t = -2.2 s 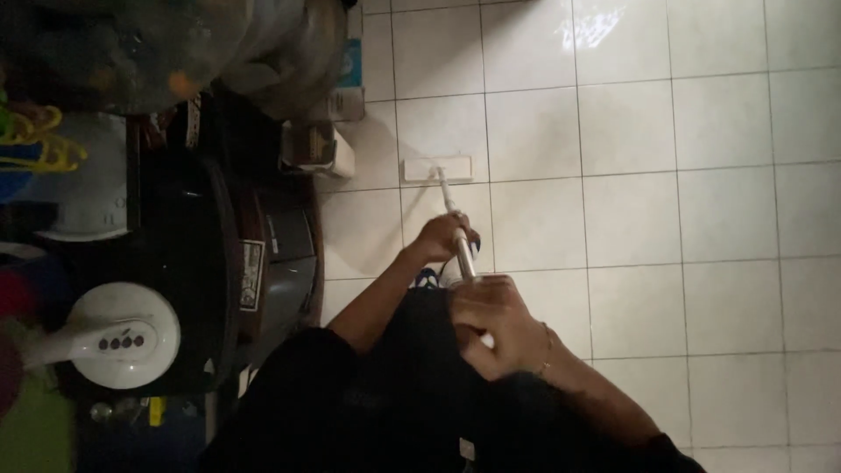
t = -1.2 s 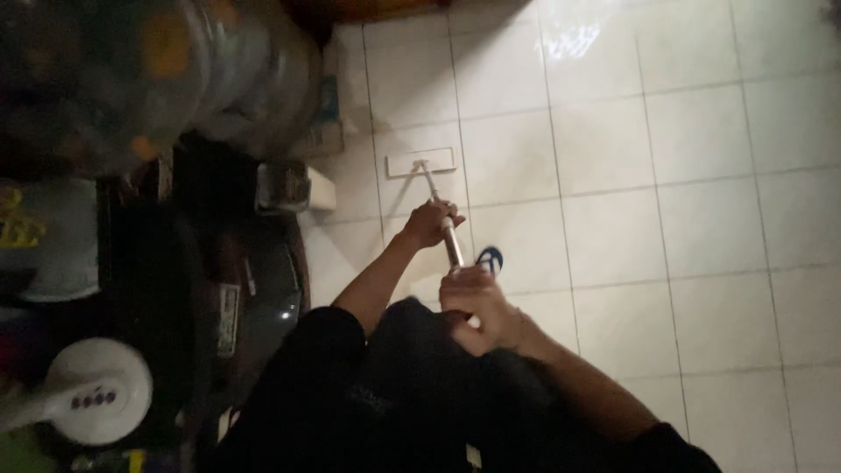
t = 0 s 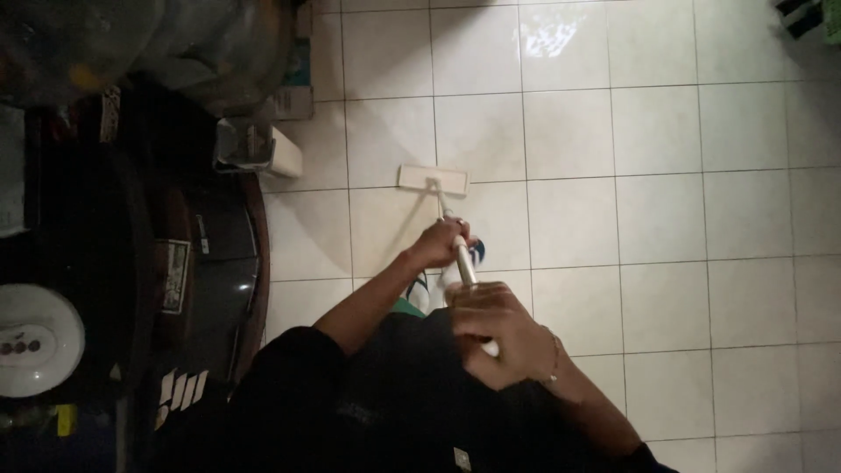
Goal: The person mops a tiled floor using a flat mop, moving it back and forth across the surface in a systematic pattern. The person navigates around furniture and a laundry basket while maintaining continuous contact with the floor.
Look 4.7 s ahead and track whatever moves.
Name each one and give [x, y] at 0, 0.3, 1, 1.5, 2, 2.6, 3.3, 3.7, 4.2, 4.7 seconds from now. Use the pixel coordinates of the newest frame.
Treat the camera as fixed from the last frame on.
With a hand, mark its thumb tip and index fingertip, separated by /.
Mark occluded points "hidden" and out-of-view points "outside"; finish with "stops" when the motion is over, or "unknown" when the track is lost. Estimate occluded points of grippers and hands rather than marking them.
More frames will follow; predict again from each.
white flat mop: [447, 213] [438, 217] [451, 127] [531, 207] [543, 174] [466, 133] [588, 190] [600, 186] [569, 135] [570, 95]
left hand: [477, 241]/[467, 246] [466, 238]/[459, 240] [458, 161]/[452, 156] [535, 241]/[523, 238] [535, 194]/[528, 199] [482, 160]/[477, 160] [586, 210]/[572, 211] [589, 207]/[576, 212] [557, 164]/[547, 165] [559, 135]/[552, 136]
right hand: [459, 326]/[481, 344] [445, 355]/[465, 364] [449, 224]/[466, 228] [582, 339]/[600, 339] [626, 273]/[619, 290] [469, 240]/[483, 252] [688, 276]/[709, 295] [712, 276]/[713, 303] [611, 243]/[626, 261] [593, 203]/[600, 212]

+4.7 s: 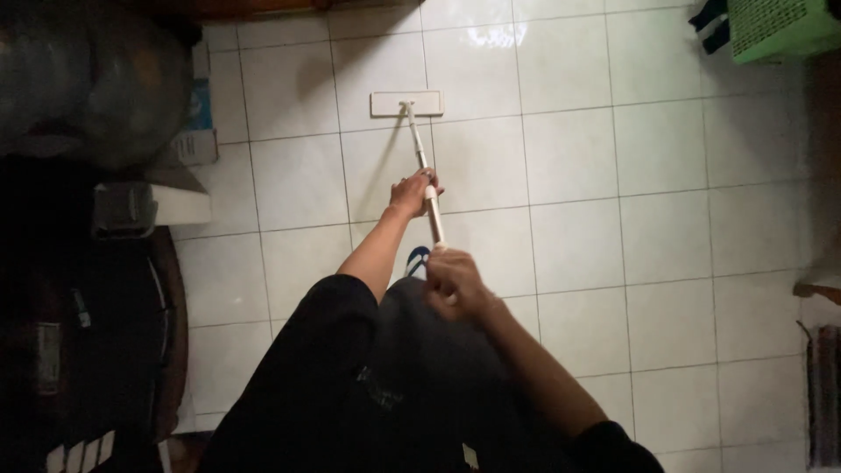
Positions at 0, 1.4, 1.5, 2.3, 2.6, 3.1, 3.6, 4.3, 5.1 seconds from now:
white flat mop: [423, 163] [519, 272] [514, 261] [404, 109] [397, 96] [408, 125] [499, 236] [492, 211] [526, 232]
left hand: [442, 188]/[437, 189] [520, 280]/[507, 281] [517, 267]/[505, 268] [419, 153]/[417, 143] [401, 150]/[413, 134] [430, 170]/[425, 162] [513, 249]/[499, 251] [495, 227]/[486, 226] [534, 245]/[521, 245]
right hand: [422, 289]/[436, 293] [582, 434]/[596, 440] [573, 410]/[584, 418] [406, 243]/[416, 241] [398, 221]/[408, 220] [421, 253]/[430, 260] [574, 376]/[590, 385] [524, 350]/[530, 357] [595, 359]/[609, 374]

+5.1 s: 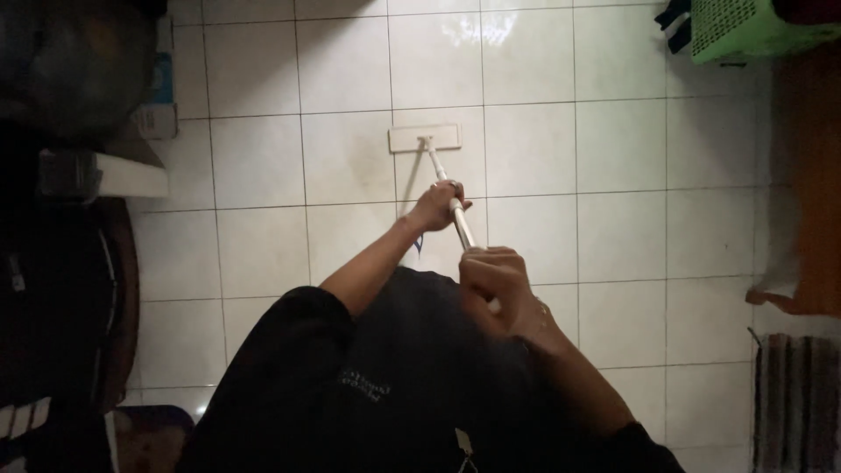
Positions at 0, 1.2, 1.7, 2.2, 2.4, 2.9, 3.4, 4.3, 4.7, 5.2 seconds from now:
white flat mop: [442, 176] [453, 145] [453, 138] [495, 232] [522, 272] [526, 233] [508, 148] [527, 185] [553, 207] [498, 119]
left hand: [472, 204]/[460, 206] [482, 173]/[468, 176] [479, 171]/[466, 171] [520, 246]/[504, 244] [541, 279]/[529, 276] [539, 244]/[527, 248] [517, 174]/[509, 173] [532, 204]/[520, 206] [536, 225]/[529, 226] [507, 155]/[497, 151]
right hand: [463, 283]/[479, 301] [470, 260]/[485, 279] [456, 256]/[475, 269] [541, 368]/[552, 384] [585, 409]/[602, 426] [595, 384]/[599, 397] [529, 261]/[537, 274] [592, 289]/[605, 296] [612, 345]/[623, 354] [546, 250]/[549, 258]

